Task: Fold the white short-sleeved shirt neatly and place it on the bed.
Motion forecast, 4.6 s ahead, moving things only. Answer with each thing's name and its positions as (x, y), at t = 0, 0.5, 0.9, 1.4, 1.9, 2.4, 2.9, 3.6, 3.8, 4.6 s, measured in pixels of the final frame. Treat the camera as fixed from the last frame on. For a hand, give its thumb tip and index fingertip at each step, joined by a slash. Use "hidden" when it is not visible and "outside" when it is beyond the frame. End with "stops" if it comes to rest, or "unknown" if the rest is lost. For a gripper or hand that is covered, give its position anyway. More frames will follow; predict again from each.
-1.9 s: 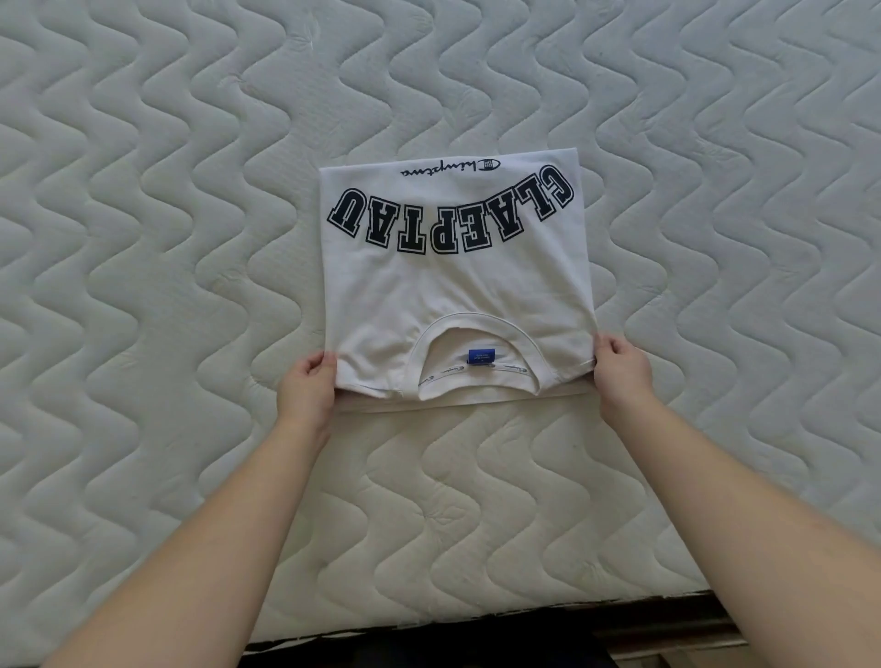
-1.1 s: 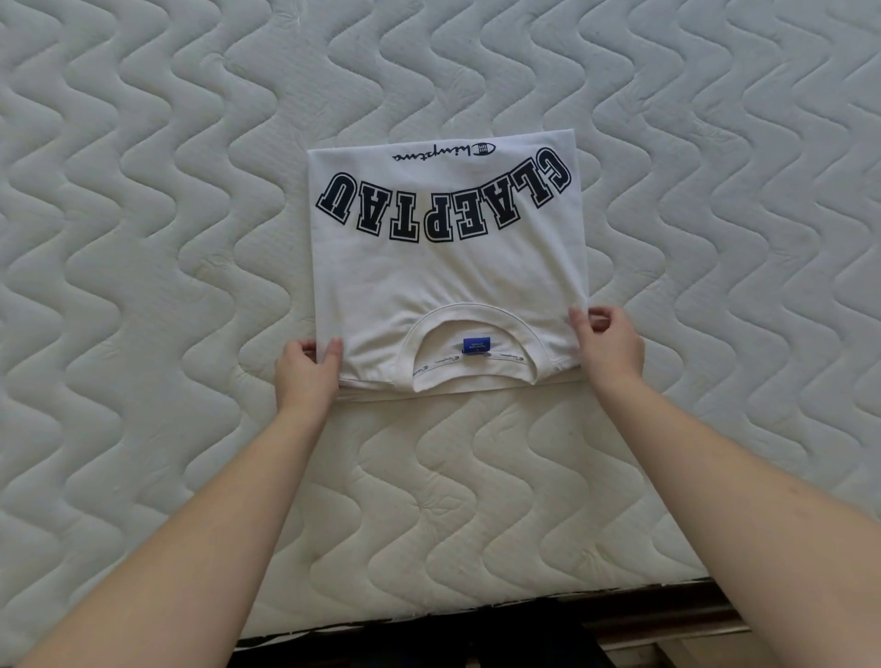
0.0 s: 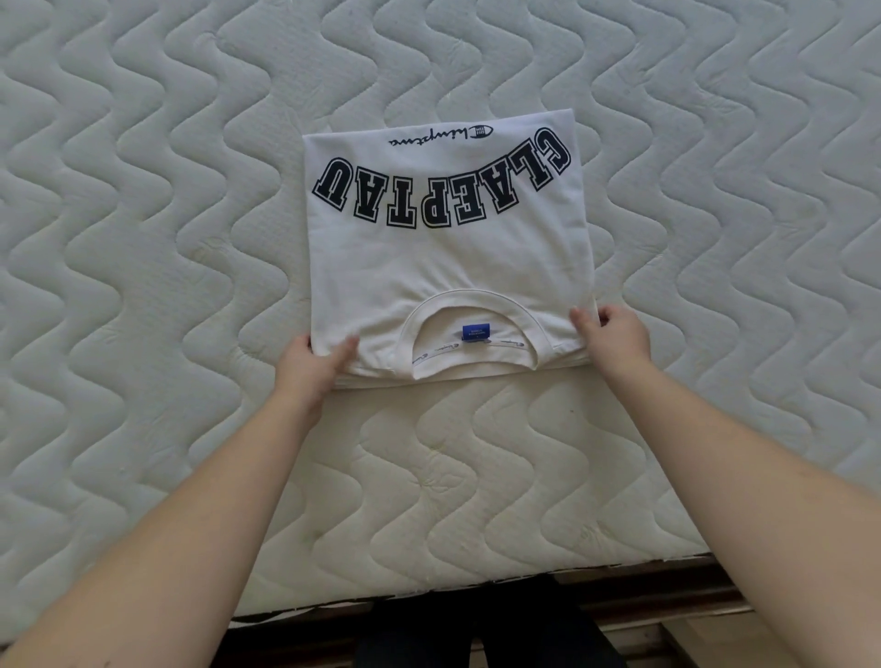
white printed T-shirt: (449, 251) (431, 270) (400, 298) (370, 299) (372, 297) (359, 322) (313, 359) (299, 360) (303, 360) (314, 363)
left hand: (353, 335)/(339, 337) (284, 323)/(285, 326) (238, 276)/(227, 288) (241, 351)/(253, 354) (395, 446)/(399, 448) (331, 472)/(323, 472) (196, 453)/(182, 450) (211, 438)/(220, 432) (214, 439)/(216, 433) (236, 444)/(241, 442)
right hand: (575, 307)/(581, 325) (530, 377)/(535, 386) (434, 446)/(447, 451) (387, 446)/(394, 472) (402, 394)/(388, 398) (375, 382)/(355, 383) (269, 310)/(265, 300) (221, 220)/(218, 224) (230, 221)/(229, 225) (231, 243)/(249, 229)

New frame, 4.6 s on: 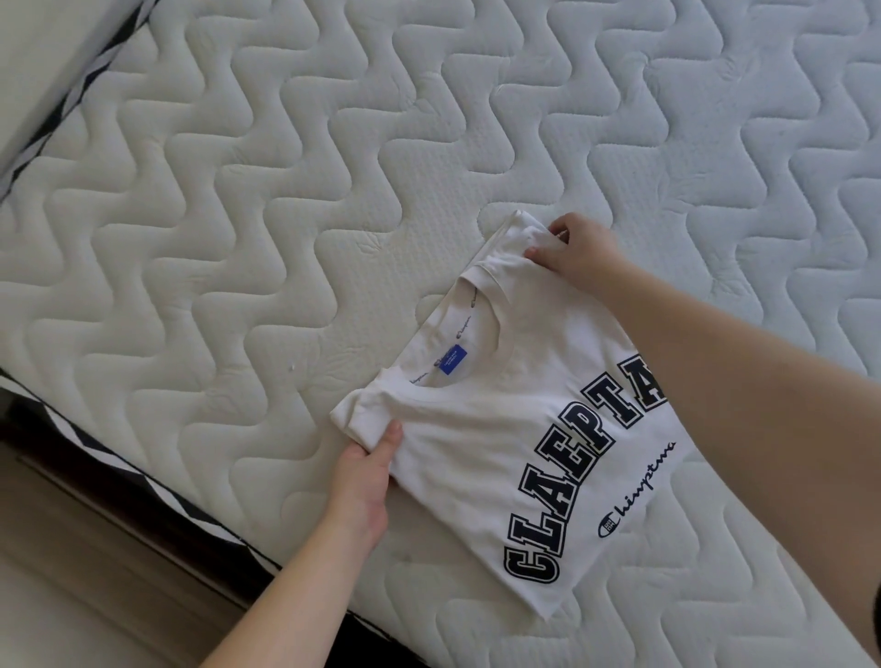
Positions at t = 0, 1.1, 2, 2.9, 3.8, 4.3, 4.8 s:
white printed T-shirt: (520, 410) outside hidden hidden hidden hidden hidden
left hand: (401, 423)/(400, 421) (504, 531)/(565, 557) unknown
right hand: (526, 247)/(546, 245) outside unknown

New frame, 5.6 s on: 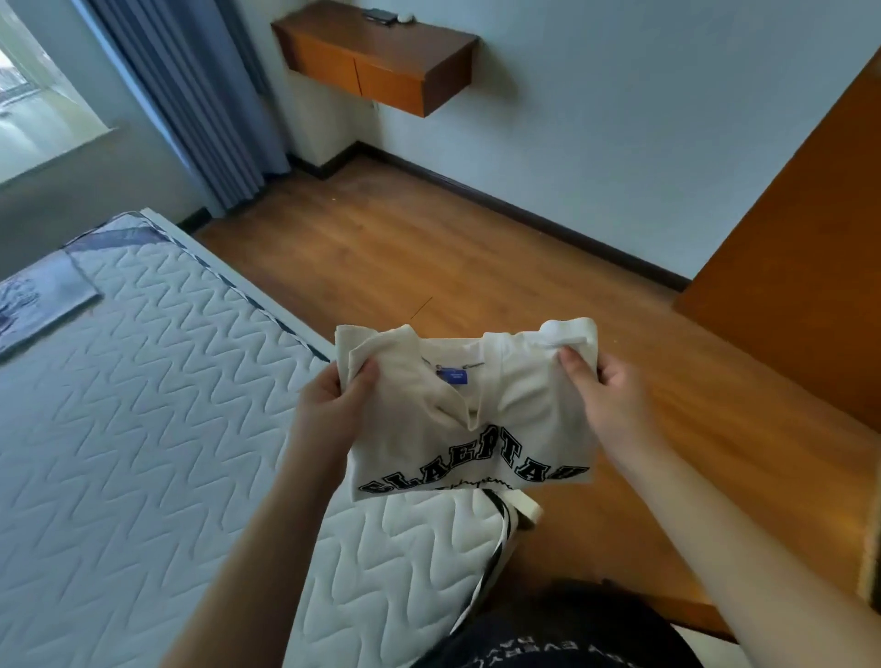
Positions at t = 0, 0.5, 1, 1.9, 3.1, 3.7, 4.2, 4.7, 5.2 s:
white printed T-shirt: (471, 416) (545, 313) (604, 203) (446, 139) (300, 59) (211, 54) (157, 46) (88, 72) (39, 93)
left hand: (372, 365)/(383, 374) (465, 268)/(468, 279) (529, 184)/(534, 191) (378, 125)/(386, 142) (250, 49)/(255, 69) (157, 53)/(165, 61) (112, 51)/(119, 63) (44, 83)/(51, 93) outside/(1, 118)
right hand: (563, 344)/(555, 365) (621, 250)/(608, 267) (657, 150)/(642, 173) (477, 88)/(472, 102) (310, 25)/(312, 39) (217, 18)/(223, 35) (154, 19)/(158, 30) (74, 42)/(86, 58) (18, 66)/(30, 75)

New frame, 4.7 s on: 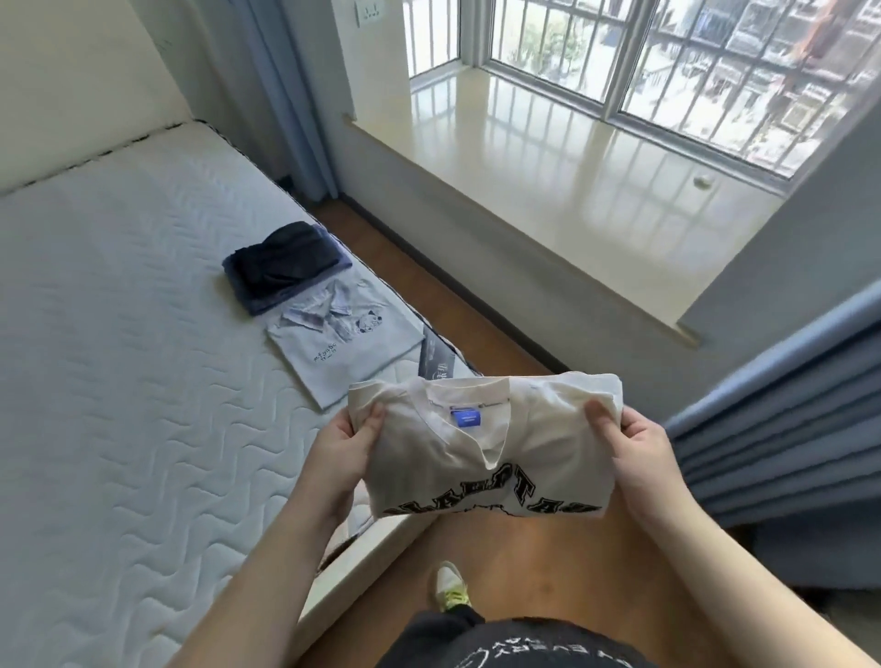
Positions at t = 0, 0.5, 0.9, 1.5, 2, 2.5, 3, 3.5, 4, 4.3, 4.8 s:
white printed T-shirt: (489, 452) (451, 361) (453, 299) (386, 315) (358, 315) (343, 315) (342, 328) stops
left hand: (385, 403)/(393, 405) (351, 333)/(359, 333) (363, 293)/(370, 293) (306, 334)/(313, 333) (286, 319)/(290, 320) (268, 310)/(271, 314) (263, 312)/(264, 311) (296, 361)/(291, 374) (305, 387)/(302, 400) (310, 398)/(307, 409) (353, 356)/(337, 347)
right hand: (590, 399)/(576, 414) (527, 298)/(520, 317) (510, 243)/(501, 247) (429, 266)/(424, 270) (396, 271)/(389, 272) (370, 259)/(363, 258) (356, 269)/(356, 271) (376, 295)/(383, 289) (399, 321)/(413, 322) (407, 332)/(422, 329) (357, 347)/(351, 334)

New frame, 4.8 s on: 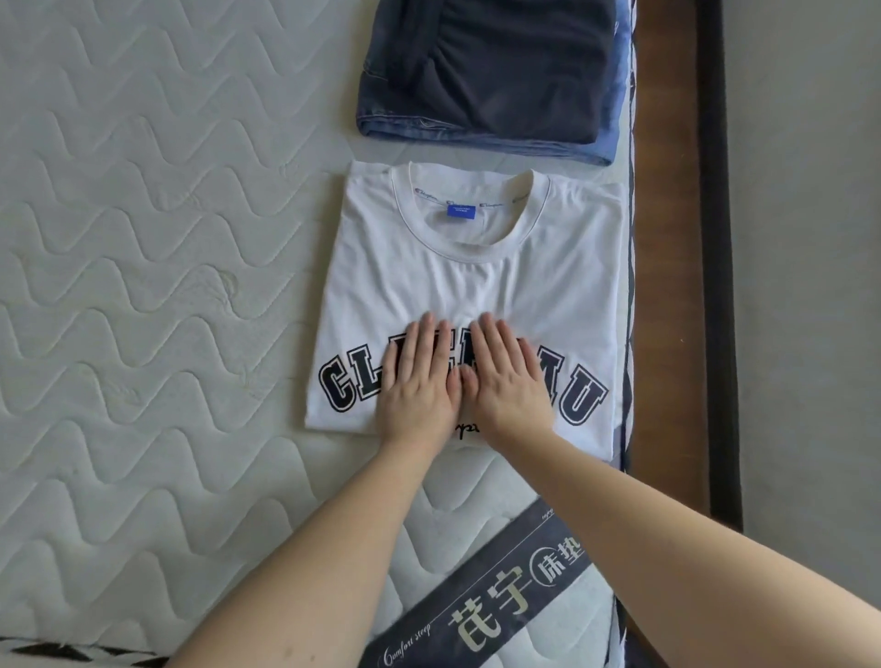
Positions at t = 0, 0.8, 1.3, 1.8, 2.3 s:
left hand: (450, 369)/(439, 324) (409, 244)/(389, 203) (423, 218)/(406, 174) (398, 247)/(368, 203) (402, 420)/(378, 376)
right hand: (468, 364)/(480, 323) (525, 239)/(545, 195) (516, 224)/(546, 183) (601, 241)/(633, 207) (491, 438)/(501, 386)

